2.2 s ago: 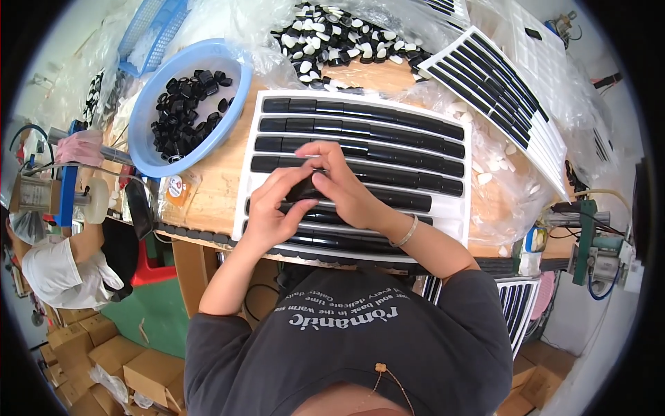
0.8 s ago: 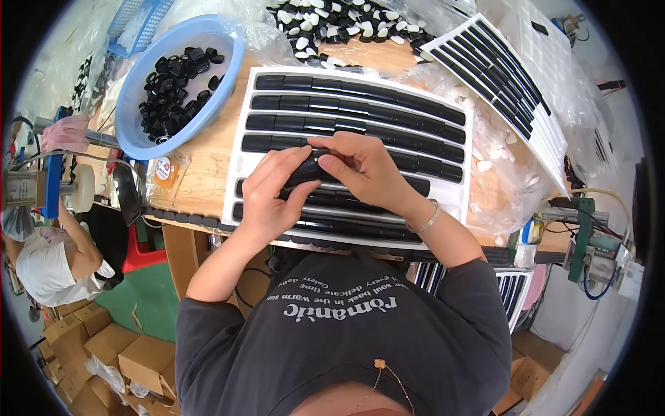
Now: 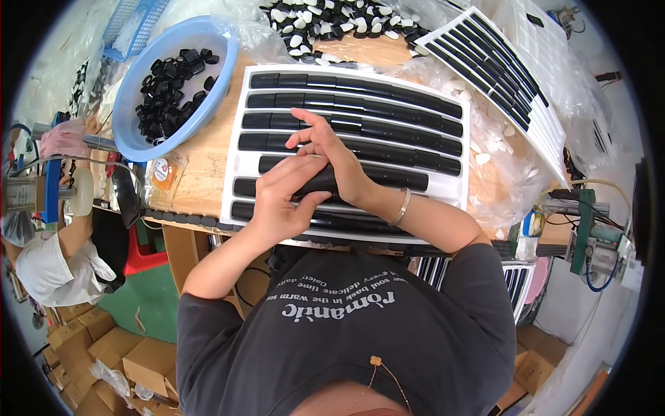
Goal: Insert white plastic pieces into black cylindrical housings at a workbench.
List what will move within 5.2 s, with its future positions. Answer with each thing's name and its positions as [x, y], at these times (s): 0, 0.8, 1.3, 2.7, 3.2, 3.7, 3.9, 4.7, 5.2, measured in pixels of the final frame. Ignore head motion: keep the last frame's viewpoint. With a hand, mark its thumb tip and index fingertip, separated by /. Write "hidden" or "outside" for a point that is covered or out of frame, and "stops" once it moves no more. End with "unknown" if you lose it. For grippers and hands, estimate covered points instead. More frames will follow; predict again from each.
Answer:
black cylindrical housing: [317, 182] [239, 166] [251, 162] [239, 163] stops
black cylindrical housing: [273, 164] [273, 164] [273, 164] [301, 168] [313, 180] [338, 203] [342, 205] [254, 167] [278, 165]
white insert with black cap: hidden [316, 53] [349, 78] [329, 168] [332, 177] hidden hidden hidden hidden
left hand: [322, 194]/[324, 160] [237, 178]/[241, 155] [251, 176]/[256, 154] [309, 182]/[313, 154] [319, 192]/[322, 167] [336, 216]/[345, 190] [342, 218]/[351, 194] [254, 179]/[261, 159] [240, 164]/[228, 147]
right hand: [325, 125]/[292, 118] [315, 58]/[312, 46] [352, 75]/[356, 71] [337, 176]/[337, 155] [333, 185]/[333, 166] [363, 147]/[327, 141] [362, 148]/[324, 143] [316, 63]/[318, 58] [367, 28]/[359, 36]

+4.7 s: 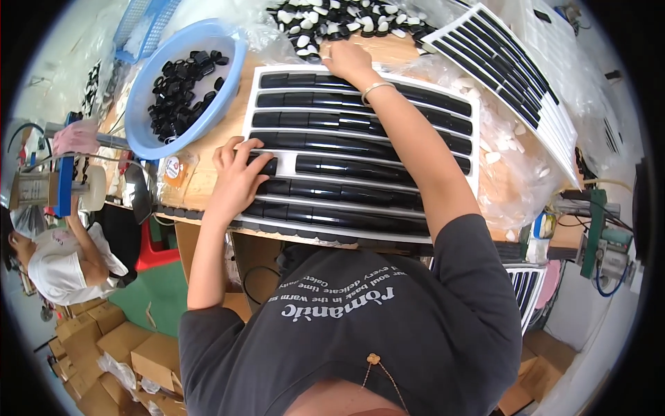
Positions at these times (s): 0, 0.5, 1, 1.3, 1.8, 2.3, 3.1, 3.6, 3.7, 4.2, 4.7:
black cylindrical housing: [244, 161] [243, 161] [257, 159] [264, 160] stops
black cylindrical housing: [263, 164] [288, 163] stops
black cylindrical housing: [310, 164] [310, 164] [310, 164] [310, 164] [310, 164] [313, 163] [336, 179] [360, 197] [358, 187] [288, 168] [320, 166]
white insert with black cap: hidden [370, 38] [381, 138] [405, 161] [378, 175] [379, 176] [359, 177] hidden hidden hidden hidden
white insert with black cap: hidden hidden hidden hidden hidden hidden hidden hidden hidden [306, 55] [358, 55]
left hand: [263, 176]/[270, 156] [250, 162]/[237, 145] [248, 166]/[243, 152] [249, 167]/[248, 150] [310, 173]/[329, 166] [313, 176]/[323, 164] [342, 190]/[353, 167] [361, 207]/[374, 183] [360, 200]/[371, 176] [292, 178]/[292, 154] [321, 179]/[330, 158]
right hand: [325, 61]/[327, 56] [373, 26]/[366, 34] [382, 150]/[375, 140] [404, 171]/[398, 157] [380, 184]/[382, 169] [379, 185]/[382, 172] [353, 186]/[360, 172] [385, 131]/[341, 128] [381, 123]/[339, 119] [305, 61]/[313, 51] [359, 68]/[362, 54]

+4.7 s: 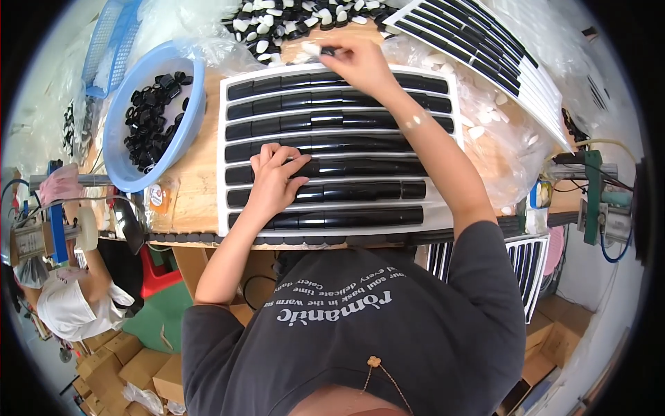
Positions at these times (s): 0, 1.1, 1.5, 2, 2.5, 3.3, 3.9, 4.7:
black cylindrical housing: [330, 167] [328, 164] [335, 171] [354, 186] [322, 166] [326, 163] hidden hidden
white insert with black cap: [318, 50] [350, 164] [353, 167] hidden hidden hidden hidden hidden
white insert with black cap: hidden hidden hidden hidden hidden [334, 38] [403, 156] [376, 157]
left hand: [301, 182]/[307, 159] [336, 179]/[342, 137] [340, 186]/[348, 158] [355, 196]/[362, 163] [327, 182]/[330, 152] [332, 179]/[338, 154] [353, 178]/[369, 165] [357, 179]/[367, 150]
right hand: [321, 63]/[323, 47] [356, 172]/[362, 160] [353, 177]/[356, 167] [373, 124]/[339, 121] [328, 81]/[313, 80] [334, 46]/[333, 38] [408, 157]/[411, 158] [377, 167]/[382, 167]

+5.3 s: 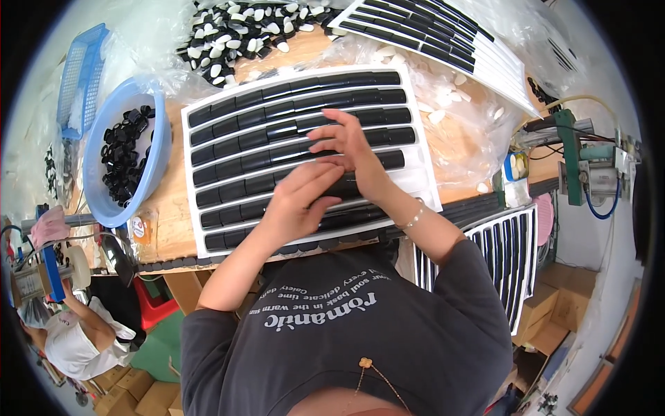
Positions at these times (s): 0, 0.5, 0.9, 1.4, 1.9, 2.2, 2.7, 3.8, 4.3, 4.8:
black cylindrical housing: [343, 185] [308, 170] hidden hidden hidden hidden [323, 169] stops
black cylindrical housing: [349, 165] [349, 165] [349, 165] [349, 165] [349, 165] [349, 165] [376, 162] [358, 172] [377, 185] [300, 151]
white insert with black cap: hidden hidden hidden hidden hidden [362, 33] [392, 148] [373, 166] hidden hidden
left hand: [333, 197]/[343, 167] [303, 184]/[311, 160] [332, 183]/[336, 160] [330, 194]/[331, 169] [328, 191]/[331, 166] [333, 170]/[341, 150] [351, 176]/[369, 165] [356, 185]/[367, 157] [366, 197]/[375, 168] [306, 165]/[299, 134]
right hand: [356, 127]/[322, 116] [371, 76]/[349, 68] [287, 37]/[289, 27] [228, 46]/[226, 33] [289, 22]/[280, 12] [360, 37]/[355, 36] [394, 159]/[390, 143] [371, 173]/[372, 160] [389, 123]/[344, 124] [320, 53]/[318, 45]

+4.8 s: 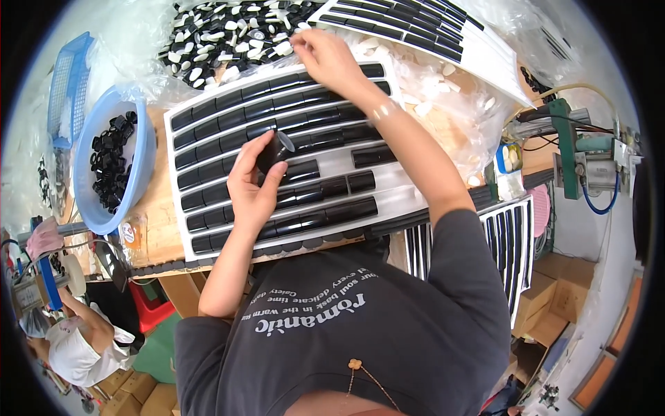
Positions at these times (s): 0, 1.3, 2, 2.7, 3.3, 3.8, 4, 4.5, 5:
black cylindrical housing: [367, 157] [364, 153] [361, 152] [359, 159] [337, 164] [356, 183] [339, 165] [348, 160] hidden
white insert with black cap: hidden [392, 138] [371, 152] [369, 152] [353, 158] hidden hidden hidden hidden
left hand: [284, 165]/[274, 134] [360, 166]/[369, 143] [353, 167]/[363, 136] [357, 186]/[364, 151] [336, 180]/[346, 144] [347, 197]/[363, 160] [334, 181]/[339, 147] [344, 174]/[347, 149] [367, 167]/[372, 143]
right hand: [295, 49]/[294, 40] [402, 139]/[402, 138] [373, 148]/[371, 152] [387, 135]/[360, 123] [355, 162]/[354, 144] [371, 119]/[325, 107] [334, 106]/[310, 87] [294, 43]/[294, 38] [422, 109]/[426, 104]

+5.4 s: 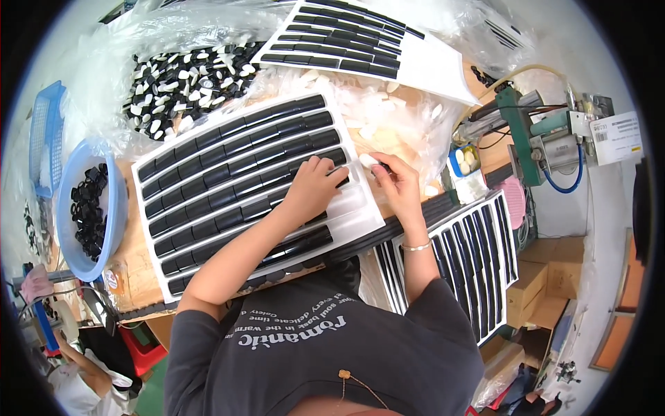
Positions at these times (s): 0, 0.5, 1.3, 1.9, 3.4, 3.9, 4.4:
black cylindrical housing: [339, 177] [353, 171] [351, 172] [352, 200] [328, 184] stops
white insert with black cap: hidden hidden hidden hidden [245, 42] [232, 236] [214, 264]
left hand: [336, 193]/[346, 171] [348, 189]/[350, 166] [348, 187]/[356, 161] [344, 215]/[354, 188] [175, 274]/[175, 263] [171, 281]/[181, 267] [177, 275]/[169, 263]
right hand: [374, 165]/[372, 155] [376, 162]/[379, 151] [360, 172]/[365, 163] [370, 150]/[330, 151] [241, 50]/[245, 46] [233, 238]/[230, 234] [214, 269]/[211, 261]

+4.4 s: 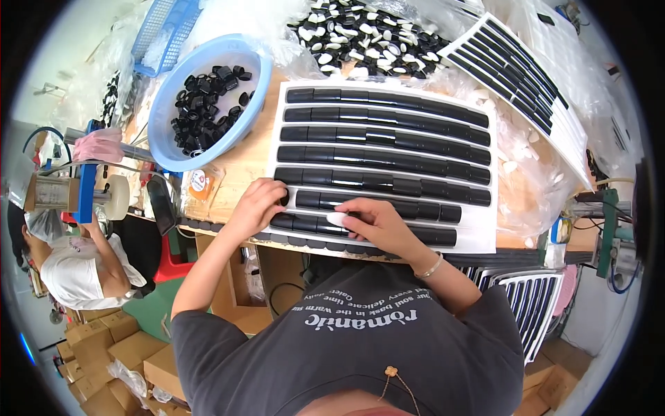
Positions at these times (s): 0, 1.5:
black cylindrical housing: [279, 198] [267, 192]
left hand: [284, 211]/[285, 196] [273, 203]/[270, 181]
right hand: [343, 224]/[340, 214] [364, 80]/[360, 78]

